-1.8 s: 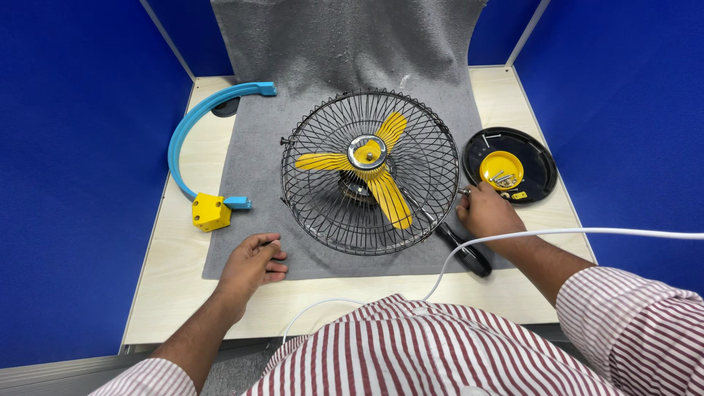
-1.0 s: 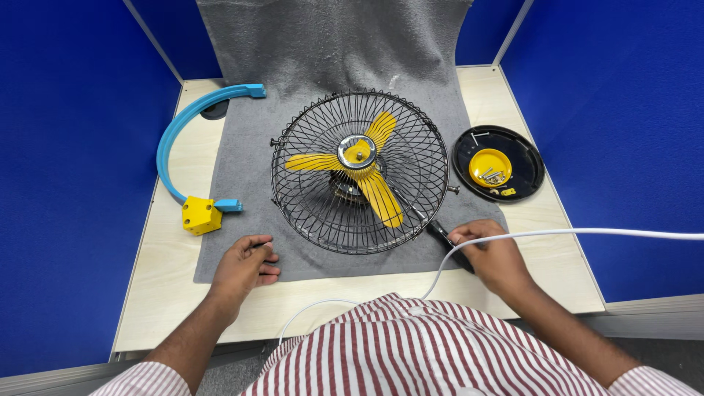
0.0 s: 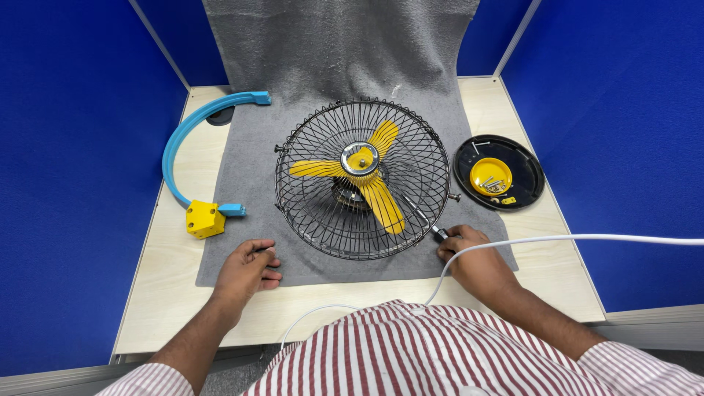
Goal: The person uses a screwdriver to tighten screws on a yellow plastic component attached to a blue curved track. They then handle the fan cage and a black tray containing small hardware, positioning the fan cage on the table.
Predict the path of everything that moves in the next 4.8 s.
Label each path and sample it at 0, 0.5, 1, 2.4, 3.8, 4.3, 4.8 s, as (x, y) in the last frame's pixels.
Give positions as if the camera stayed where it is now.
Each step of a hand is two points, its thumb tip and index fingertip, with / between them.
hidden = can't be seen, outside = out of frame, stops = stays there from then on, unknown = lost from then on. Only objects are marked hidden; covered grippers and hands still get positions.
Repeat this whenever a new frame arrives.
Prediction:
black-handled screwdriver: (437, 232) (447, 218) stops
small yellow dish of screws: (491, 177) (491, 177) (491, 177) (484, 167) (478, 165) stops
right hand: (440, 254)/(442, 252) (477, 201)/(475, 203) (502, 173)/(519, 168) (476, 189)/(493, 148) (511, 200)/(519, 186) (513, 203)/(521, 190) (509, 199)/(516, 194)

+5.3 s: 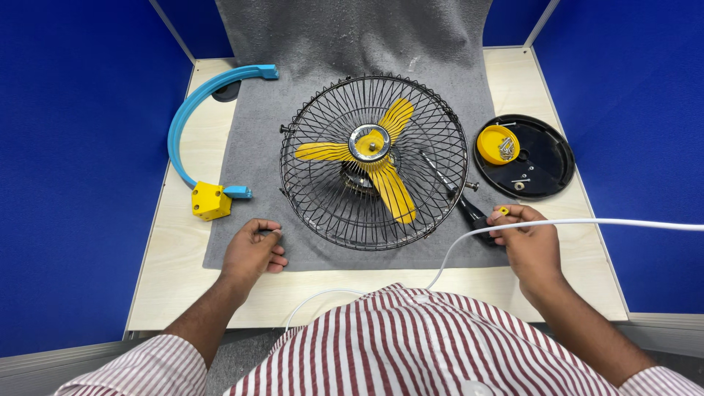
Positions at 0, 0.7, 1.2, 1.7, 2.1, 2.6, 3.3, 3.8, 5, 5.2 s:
blue curved track with yellow block: (179, 120) (177, 121) (181, 110) (210, 145) (216, 144) (226, 157) (181, 178) (174, 186) (199, 204) (197, 204)
small yellow plastic clamp: (503, 210) (497, 215) (499, 207) (486, 200) (481, 177) (340, 170) (231, 210) (209, 222) (252, 283) (250, 280)
left hand: (277, 234)/(279, 230) (237, 211)/(236, 184) (234, 180)/(225, 180) (262, 233)/(256, 226) (237, 191)/(231, 204) (255, 207)/(263, 208) (237, 225)/(258, 216) (225, 233)/(251, 222) (240, 282)/(264, 283) (239, 279)/(264, 279)
right hand: (495, 214)/(494, 211) (495, 217)/(490, 214) (494, 208)/(488, 208) (490, 200)/(474, 197) (487, 183)/(475, 170) (356, 180)/(349, 161) (249, 219)/(244, 201) (231, 230)/(226, 212) (259, 291)/(255, 273) (261, 287)/(256, 272)

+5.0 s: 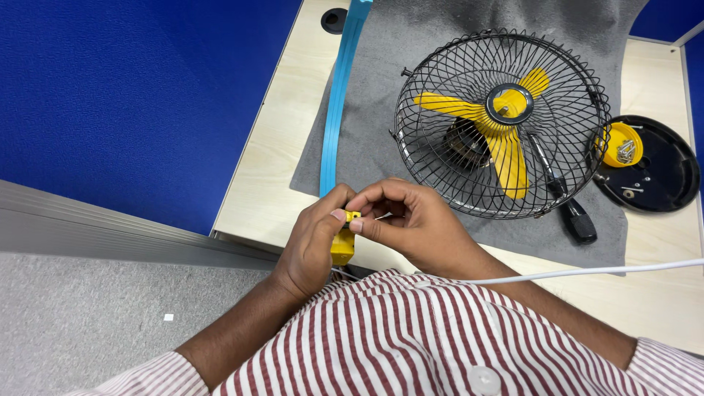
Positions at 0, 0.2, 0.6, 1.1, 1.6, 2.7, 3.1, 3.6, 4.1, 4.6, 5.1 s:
blue curved track with yellow block: (332, 123) (329, 123) (331, 125) (335, 114) (344, 113) (344, 112) (344, 110) (346, 110) (342, 108) (341, 104) (334, 114)
small yellow dish of screws: (619, 145) (619, 145) (619, 145) (621, 149) (623, 151) (620, 165) stops
small yellow plastic clamp: (352, 216) (351, 213) (352, 214) (343, 209) (339, 204) (342, 206) (343, 207) (342, 204) (341, 197) (342, 185) (348, 191)
small silver screw: hidden hidden hidden hidden hidden hidden (642, 177) (609, 166) (556, 148) (459, 116) (357, 185)
left hand: (339, 212)/(353, 221) (338, 209)/(353, 218) (339, 209)/(355, 216) (331, 206)/(349, 215) (327, 200)/(348, 211) (331, 202)/(351, 212) (331, 202)/(351, 213) (332, 201)/(351, 212) (328, 192)/(349, 205) (326, 177)/(350, 197) (332, 183)/(355, 200)
right hand: (356, 226)/(351, 209) (357, 223)/(351, 208) (358, 225)/(352, 209) (601, 107)/(607, 97) (613, 181)/(623, 171) (627, 170)/(635, 173) (633, 169)/(637, 172) (638, 168)/(639, 169) (647, 142)/(644, 141) (484, 116)/(467, 99) (366, 187)/(361, 177)

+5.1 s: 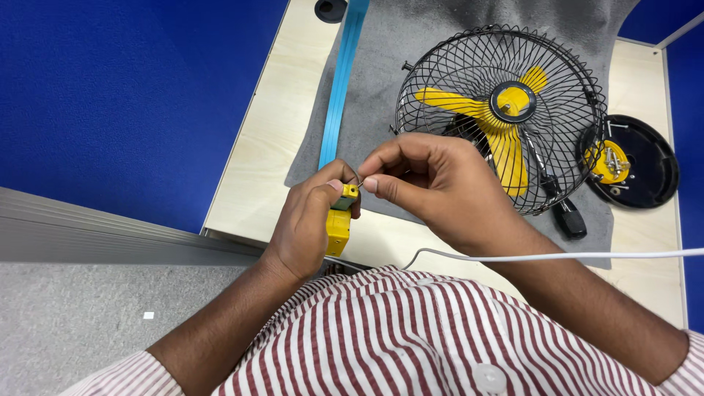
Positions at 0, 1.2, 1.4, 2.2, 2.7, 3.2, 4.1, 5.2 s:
blue curved track with yellow block: (334, 110) (323, 109) (324, 110) (326, 105) (338, 98) (349, 99) (339, 101) (335, 96)
small yellow plastic clamp: (349, 190) (338, 191) (339, 190) (335, 183) (324, 183) (326, 186) (333, 181) (349, 167)
small silver screw: (360, 185) hidden hidden (338, 183) (328, 183) (331, 186) (337, 181) hidden
left hand: (333, 183)/(355, 200) (322, 175)/(346, 200) (323, 173)/(347, 200) (317, 173)/(343, 195) (309, 171)/(335, 195) (314, 178)/(339, 196) (318, 172)/(344, 192) (342, 175)/(347, 156)
right hand: (370, 187)/(364, 177) (345, 194)/(342, 188) (342, 193)/(338, 187) (665, 52)/(640, 57) (626, 166)/(629, 163) (616, 142)/(617, 142) (643, 123)/(636, 129) (357, 141)/(346, 129)

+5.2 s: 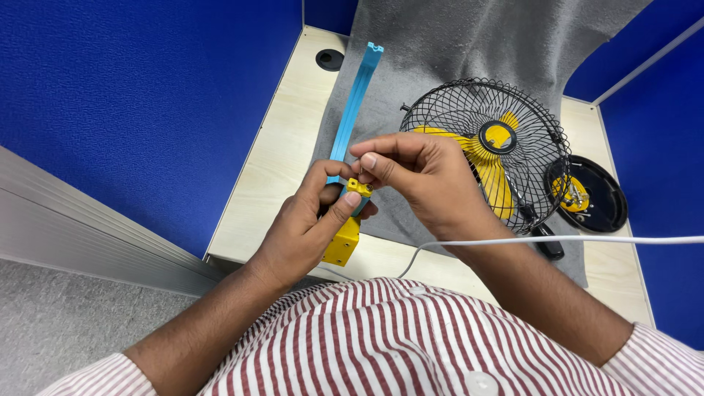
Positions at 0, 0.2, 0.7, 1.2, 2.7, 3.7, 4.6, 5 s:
blue curved track with yellow block: (348, 123) (343, 124) (344, 125) (342, 125) (339, 131) (340, 142) (340, 146) (341, 152)
black-handled screwdriver: (533, 221) (533, 221) (533, 221) (533, 221) (533, 221) (685, 97) (455, 168) (480, 182)
small yellow plastic clamp: (359, 187) (358, 186) (357, 189) (357, 192) (346, 214) (343, 228) (341, 223) (350, 228)
small silver screw: hidden hidden hidden hidden (355, 215) (349, 229) hidden hidden
small silver screw: hidden (360, 177) hidden hidden (340, 212) (336, 224) hidden hidden
left hand: (353, 194)/(355, 178) (353, 193)/(354, 181) (356, 194)/(354, 183) (352, 196)/(353, 185) (343, 221)/(340, 211) (337, 234)/(334, 225) (338, 229)/(335, 218) (347, 234)/(345, 225)
right hand: (369, 161)/(357, 152) (365, 169)/(359, 161) (354, 188)/(357, 176) (354, 178)/(349, 182) (599, 194)/(573, 204) (681, 125)/(687, 125) (495, 181)/(461, 139) (512, 188)/(484, 141)

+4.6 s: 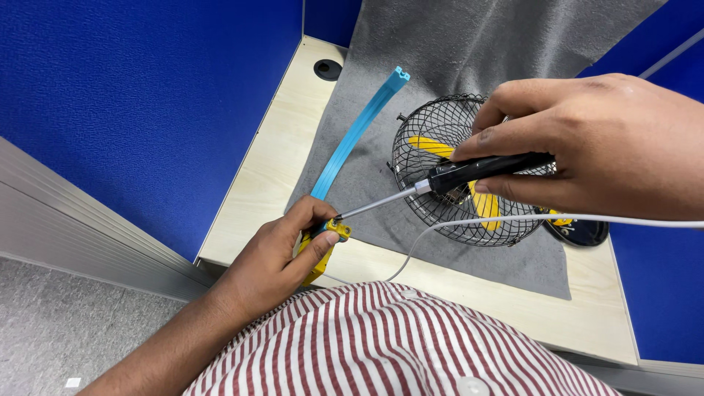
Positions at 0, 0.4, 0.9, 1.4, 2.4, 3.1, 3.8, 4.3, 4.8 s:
blue curved track with yellow block: (341, 154) (342, 160) (330, 167) stops
black-handled screwdriver: (445, 179) (457, 191) (486, 205) (496, 202) (495, 178) (487, 175) (484, 172) (480, 170) (473, 173)
small yellow plastic clamp: (339, 228) (347, 233) (365, 234) (374, 241) (375, 235) (378, 241) (374, 245) (364, 231) (359, 230)
left hand: (336, 234)/(333, 223) (345, 238)/(343, 230) (362, 243)/(354, 234) (373, 249)/(366, 241) (376, 239)/(372, 226) (378, 247)/(373, 235) (374, 253)/(366, 241) (367, 234)/(369, 234) (364, 227)/(367, 236)
right hand: (487, 192)/(456, 152) (503, 200)/(478, 154) (541, 220)/(508, 173) (532, 203)/(530, 162) (563, 172)/(546, 140) (543, 151)/(522, 116) (530, 136)/(517, 114) (529, 154)/(515, 138) (525, 162)/(503, 144)

